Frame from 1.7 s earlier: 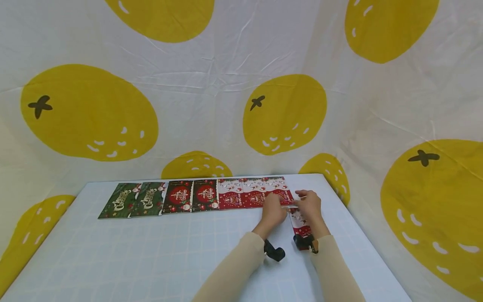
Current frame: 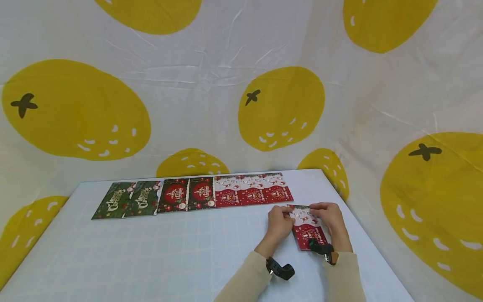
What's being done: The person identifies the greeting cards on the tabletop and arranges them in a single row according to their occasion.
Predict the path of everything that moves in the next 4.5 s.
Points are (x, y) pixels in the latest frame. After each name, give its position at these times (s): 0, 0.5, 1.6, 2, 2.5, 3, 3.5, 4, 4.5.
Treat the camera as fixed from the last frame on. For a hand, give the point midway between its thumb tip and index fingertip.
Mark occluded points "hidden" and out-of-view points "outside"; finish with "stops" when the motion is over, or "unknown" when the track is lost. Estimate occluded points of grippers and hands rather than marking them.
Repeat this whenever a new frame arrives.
red and white Christmas card: (306, 226) (303, 225) (301, 220) (304, 214) (307, 210) (304, 206) (293, 196) (288, 194) (288, 195)
left hand: (294, 217) (290, 216) (287, 212) (292, 216) (294, 219) (290, 217) (282, 209) stops
right hand: (312, 210) (310, 208) (309, 204) (316, 200) (322, 199) (319, 196) (307, 200) (304, 204) (305, 205)

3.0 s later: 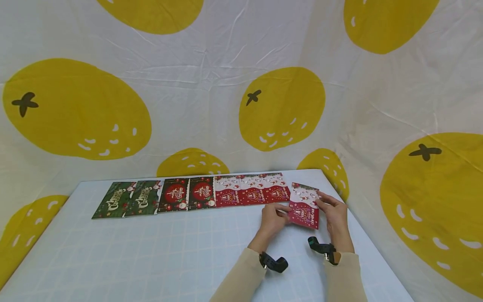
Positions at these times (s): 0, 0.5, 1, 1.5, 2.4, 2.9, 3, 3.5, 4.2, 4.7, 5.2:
red and white Christmas card: (304, 206) (293, 196) (288, 193) (289, 195) (295, 186) stops
left hand: (290, 217) (282, 209) (280, 208) (281, 208) (285, 200) (291, 197) (292, 196) (295, 197) stops
right hand: (319, 196) (307, 200) (304, 204) (305, 205) (312, 195) (314, 190) (314, 190) (314, 192) (312, 195) stops

